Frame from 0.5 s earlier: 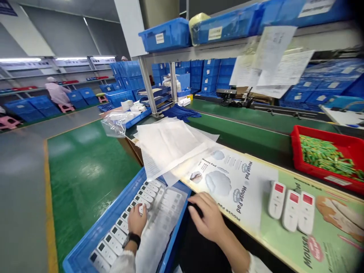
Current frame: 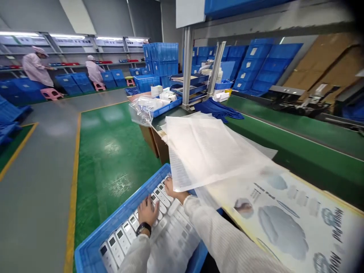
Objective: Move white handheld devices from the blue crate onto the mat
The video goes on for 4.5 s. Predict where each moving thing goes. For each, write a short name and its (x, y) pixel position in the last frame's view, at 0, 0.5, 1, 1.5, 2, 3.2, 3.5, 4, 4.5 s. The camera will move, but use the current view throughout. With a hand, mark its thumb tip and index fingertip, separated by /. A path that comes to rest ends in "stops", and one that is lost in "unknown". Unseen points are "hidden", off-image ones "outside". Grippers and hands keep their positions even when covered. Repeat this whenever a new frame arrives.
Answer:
bunch of four white thermometers: (166, 190) (165, 194) (167, 194) (167, 195) (171, 197) (180, 203) stops
bunch of four white thermometers: (155, 206) (155, 206) (157, 204) (159, 209) (164, 207) (162, 214) stops
left hand: (156, 201)/(150, 195) (157, 205)/(152, 198) (162, 198)/(156, 192) (166, 198)/(161, 191) (172, 203)/(166, 195) (160, 201)/(153, 197) (151, 209)/(144, 206) (160, 201)/(153, 197) (165, 200)/(160, 195)
right hand: (166, 187)/(166, 186) (158, 187)/(160, 185) (158, 192)/(161, 184) (159, 198)/(161, 188) (165, 204)/(166, 194) (177, 209)/(178, 197) stops

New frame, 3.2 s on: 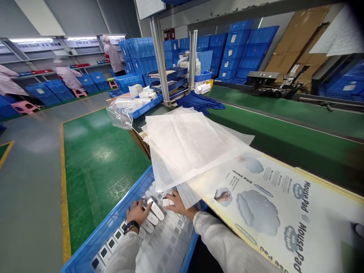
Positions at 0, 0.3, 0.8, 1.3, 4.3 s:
left hand: (150, 203)/(144, 200) (142, 212)/(135, 211) (150, 203)/(144, 200) (155, 202)/(151, 197) unknown

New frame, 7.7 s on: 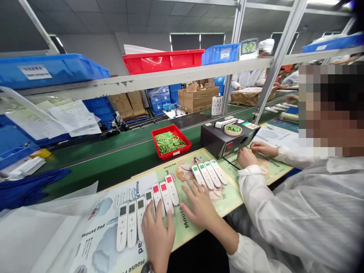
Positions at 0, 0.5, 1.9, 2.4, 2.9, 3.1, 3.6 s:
three white handheld thermometers: (166, 195) (162, 196) (203, 190) stops
bunch of four white thermometers: (135, 220) (135, 220) (131, 225) (157, 201) (158, 209) stops
left hand: (169, 211)/(164, 199) (162, 216)/(156, 201) (166, 213)/(161, 199) (170, 203)/(156, 190) unknown
right hand: (183, 202)/(183, 185) (169, 212)/(166, 195) (209, 211)/(206, 201) (174, 246)/(173, 245) outside outside unknown

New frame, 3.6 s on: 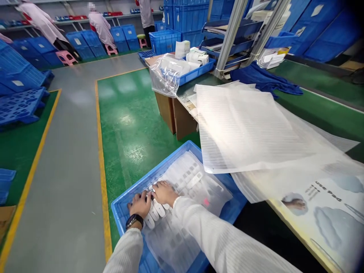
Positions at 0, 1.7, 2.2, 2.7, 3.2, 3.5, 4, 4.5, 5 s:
pair of white handheld thermometers: (161, 202) outside outside outside outside outside outside hidden hidden
three white handheld thermometers: (148, 215) hidden hidden hidden outside outside outside outside outside
right hand: (152, 194)/(154, 188) outside outside outside outside outside unknown

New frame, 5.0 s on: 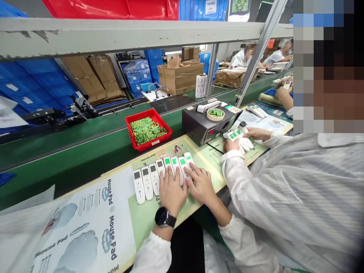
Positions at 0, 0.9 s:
left hand: (185, 179)/(178, 167) (149, 193)/(147, 181)
right hand: (187, 177)/(184, 168) (154, 191)/(153, 178)

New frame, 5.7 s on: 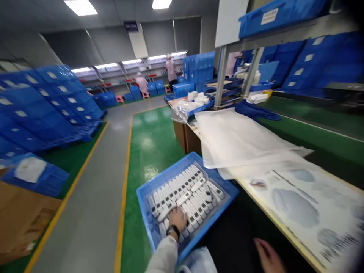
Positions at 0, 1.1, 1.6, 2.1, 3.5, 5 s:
bunch of white handheld thermometers: (173, 223) (173, 223) (173, 223) (173, 223) (171, 219) (162, 209)

